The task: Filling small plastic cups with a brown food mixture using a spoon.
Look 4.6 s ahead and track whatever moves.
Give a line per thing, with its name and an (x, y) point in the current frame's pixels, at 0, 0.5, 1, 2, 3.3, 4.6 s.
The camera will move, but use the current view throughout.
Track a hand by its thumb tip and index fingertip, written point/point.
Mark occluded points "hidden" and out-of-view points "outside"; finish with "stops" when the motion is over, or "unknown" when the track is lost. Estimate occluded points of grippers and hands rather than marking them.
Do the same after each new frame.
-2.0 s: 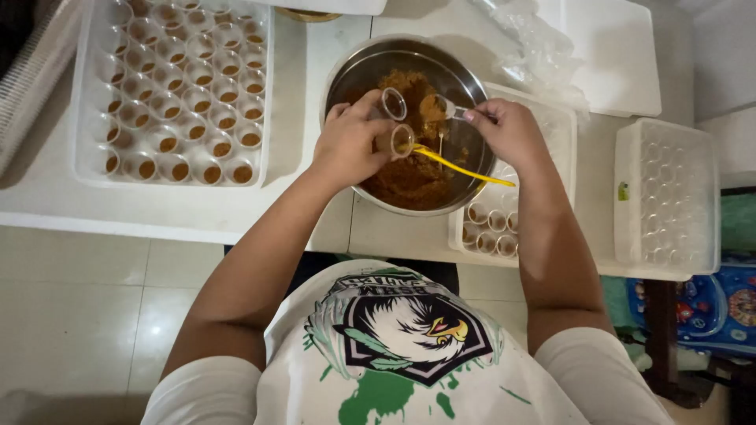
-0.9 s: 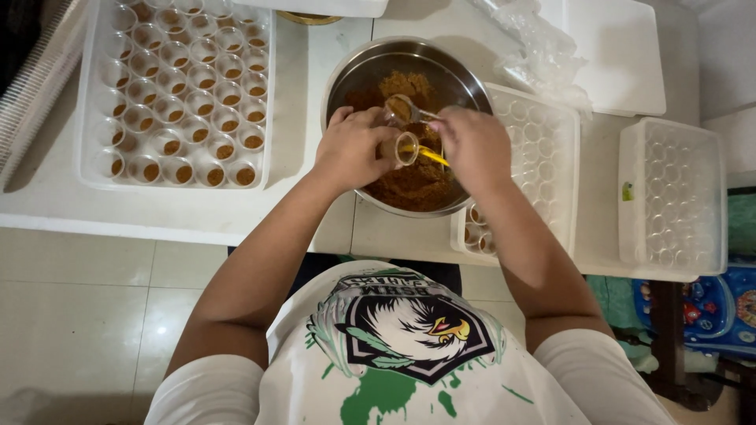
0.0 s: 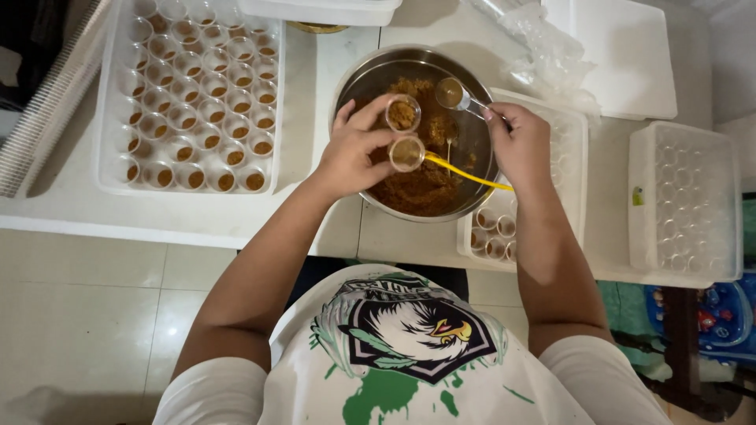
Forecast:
metal measuring scoop: (457, 97) (458, 94) (440, 120) (419, 118) stops
small metal spoon: (450, 153) (450, 153) (450, 153) (434, 154) (442, 134) (440, 128)
small clear plastic cup: (406, 152) (403, 143) (405, 143) (388, 120) (412, 164) (416, 165)
small clear plastic cup: (402, 113) (397, 106) (400, 106) (376, 85) (417, 131) (416, 131)
left hand: (399, 169)/(409, 142) (399, 166)/(406, 135) (395, 165)/(405, 135) (395, 145)/(395, 111) (395, 172)/(410, 158) (406, 181)/(416, 155)
right hand: (488, 111)/(489, 107) (488, 109)/(488, 105) (469, 118)/(466, 120) (461, 158)/(461, 160) (449, 141)/(453, 137) (463, 144)/(451, 130)

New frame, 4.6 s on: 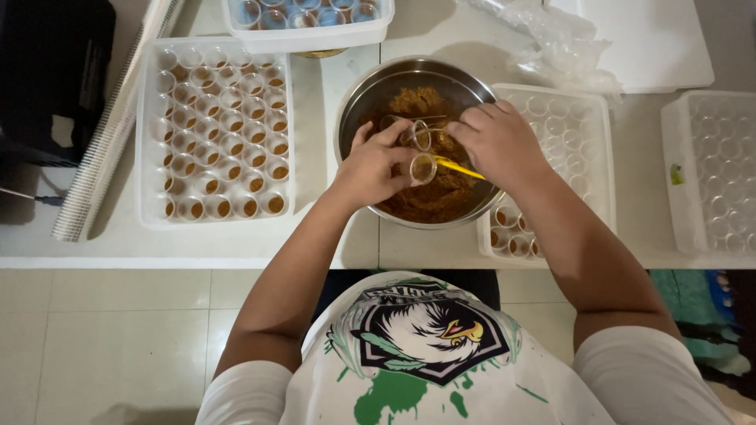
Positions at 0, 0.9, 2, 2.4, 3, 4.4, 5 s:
small metal spoon: (437, 130) (469, 114) (477, 155) stops
small clear plastic cup: (421, 169) (417, 164) (473, 112) (454, 122) (431, 143) (419, 166) (414, 153)
small clear plastic cup: (416, 136) (413, 126) (402, 121) (416, 123) (419, 155) (415, 175) (410, 158)
left hand: (413, 185)/(419, 159) (405, 180)/(416, 154) (382, 148)/(404, 145) (416, 174)/(430, 155) (428, 194)/(444, 172) (407, 185)/(420, 153) (414, 178)/(414, 129)
right hand: (465, 141)/(450, 129) (503, 125)/(489, 116) (483, 126)/(484, 122) (451, 142)/(456, 134) (428, 181)/(438, 149) (416, 188)/(429, 153) (428, 171)/(426, 162)

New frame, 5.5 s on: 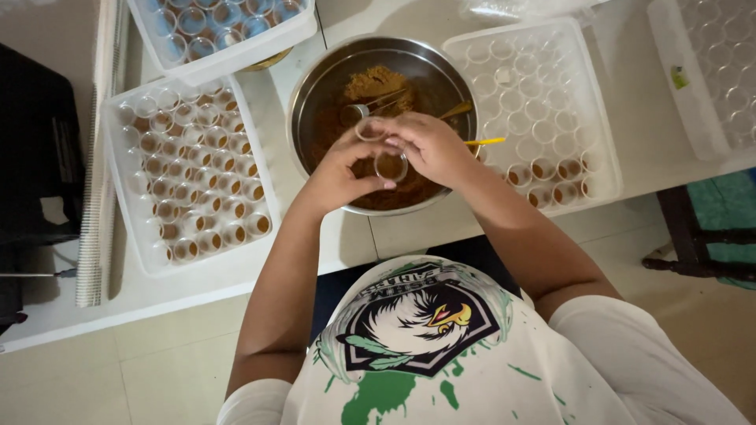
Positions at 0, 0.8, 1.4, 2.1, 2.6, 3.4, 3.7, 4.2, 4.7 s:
small metal spoon: (452, 112) (452, 112) (452, 112) (452, 112) (452, 112) (428, 114) (419, 124) (424, 107) (374, 100)
small clear plastic cup: (371, 130) (359, 133) (357, 137) (357, 136) (357, 140) (360, 129) (362, 129) (364, 130) (378, 144)
small clear plastic cup: (391, 166) (512, 152) (503, 161) (499, 163) (499, 163) hidden hidden hidden hidden
small clear plastic cup: hidden hidden hidden (528, 160) (545, 165) (333, 103) (337, 105) (338, 104) (357, 113)
left hand: (392, 188)/(395, 153) (369, 156)/(378, 149) (369, 162)/(375, 154) (359, 159)/(357, 156) (362, 161)/(342, 124) (368, 152)/(364, 124) (370, 153)/(366, 125) (369, 154)/(367, 126) (379, 167)/(377, 136)
right hand: (390, 143)/(373, 126) (520, 162)/(518, 159) (505, 172)/(501, 169) (520, 172)/(523, 163) (541, 162)/(540, 156) (448, 114)/(444, 116) (446, 120)/(444, 122) (447, 102)/(437, 104) (404, 99)/(397, 100)

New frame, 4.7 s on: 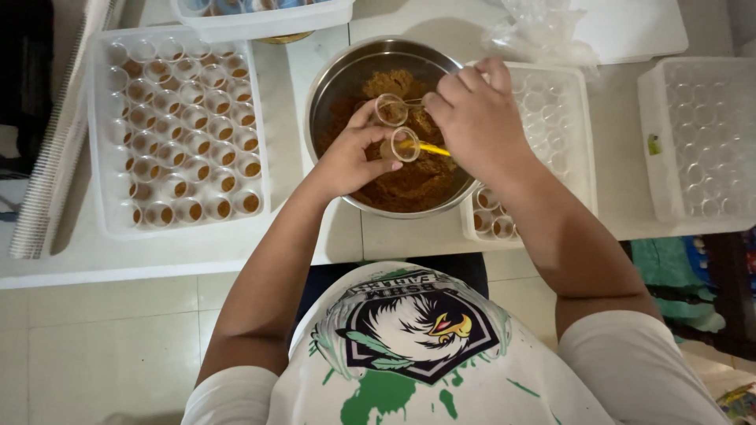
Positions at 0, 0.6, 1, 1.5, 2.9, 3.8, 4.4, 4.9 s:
yellow plastic spoon: (436, 150) (436, 150) (436, 150) (436, 150) (417, 79) (426, 91) stops
small metal spoon: (412, 102) (421, 121) (426, 130) (430, 86) (436, 152) stops
small clear plastic cup: (403, 145) (396, 136) (389, 126) (400, 141) (374, 115) (404, 135) (400, 119) (402, 135)
small clear plastic cup: (390, 111) (379, 100) (370, 93) (385, 105) (352, 90) (387, 110) (391, 134) (401, 150)
left hand: (399, 168)/(404, 137) (393, 159)/(398, 126) (390, 152)/(392, 121) (399, 164)/(404, 128) (381, 138)/(380, 110) (398, 165)/(404, 135) (393, 166)/(393, 153) (398, 169)/(394, 119)
right hand: (443, 107)/(434, 106) (453, 121)/(451, 123) (440, 124)/(438, 128) (459, 86)/(453, 87) (448, 86)/(462, 95) (422, 151)/(412, 146) (400, 160)/(408, 117) (397, 168)/(409, 120)

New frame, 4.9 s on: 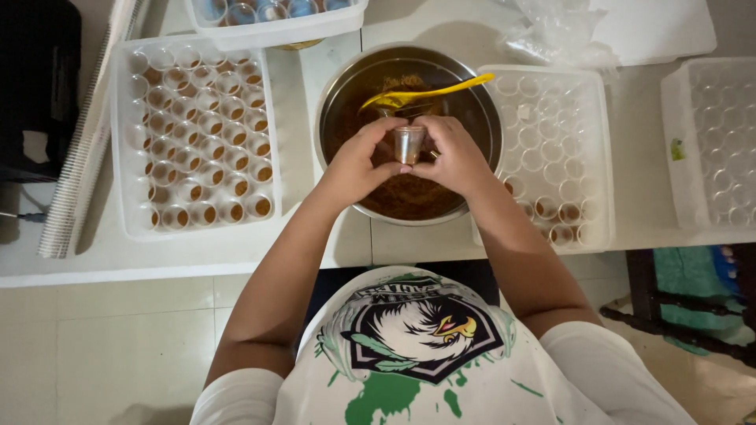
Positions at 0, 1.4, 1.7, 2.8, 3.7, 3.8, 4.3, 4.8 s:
small clear plastic cup: (409, 137) (400, 142) (404, 141) (385, 129) (382, 128) (382, 128) (389, 136) (411, 162)
small clear plastic cup: (408, 151) (395, 151) (400, 157) (535, 168) (524, 195) (523, 195) (523, 195) hidden
small clear plastic cup: hidden hidden hidden hidden hidden hidden (544, 194) (449, 135)
left hand: (405, 170)/(401, 121) (403, 169)/(399, 135) (404, 174)/(408, 147) (377, 143)/(381, 129) (376, 143)/(379, 128) (376, 142)/(379, 128) (382, 148)/(366, 137) (403, 173)/(414, 153)
right hand: (404, 169)/(416, 121) (413, 154)/(409, 147) (422, 146)/(416, 134) (552, 170)/(549, 165) (523, 203)/(526, 201) (538, 201)/(534, 194) (541, 189)/(541, 189) (459, 150)/(459, 145)

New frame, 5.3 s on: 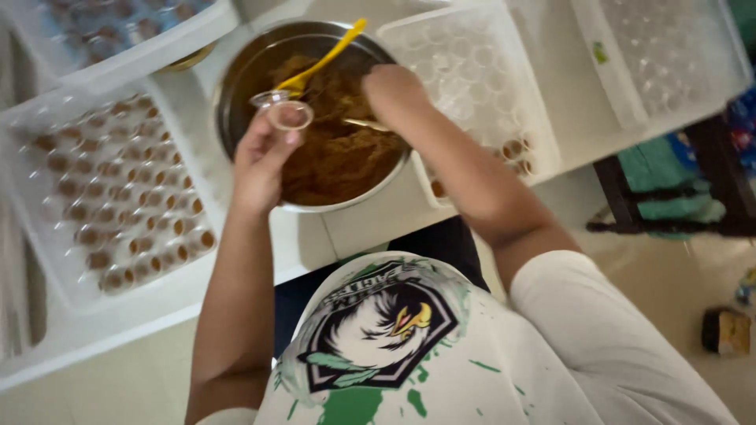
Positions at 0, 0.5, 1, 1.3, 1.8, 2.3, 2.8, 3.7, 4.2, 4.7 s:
small metal spoon: (364, 123) (348, 126) (337, 116) (353, 99) (334, 98) (368, 106) (368, 115) stops
small clear plastic cup: (289, 117) (299, 117) (298, 116) (301, 116) (336, 144) (312, 131) (327, 86) (310, 126) stops
small clear plastic cup: (269, 102) (275, 105) (275, 105) (275, 105) (312, 113) (295, 109) (309, 116) (311, 138) stops
left hand: (295, 136)/(293, 119) (304, 135)/(303, 119) (303, 134)/(302, 112) (304, 133)/(302, 111) (338, 162)/(334, 133) (317, 151)/(322, 129) (321, 149)/(325, 136) (321, 154)/(301, 120) stops
right hand: (383, 102)/(381, 99) (375, 118)/(377, 121) (364, 115)/(353, 113) (382, 100)/(374, 102) (351, 90)/(343, 89) (393, 96)/(381, 97) (350, 88)/(336, 83) (364, 127)/(369, 64) (530, 139)/(520, 129) (534, 127)/(525, 129)

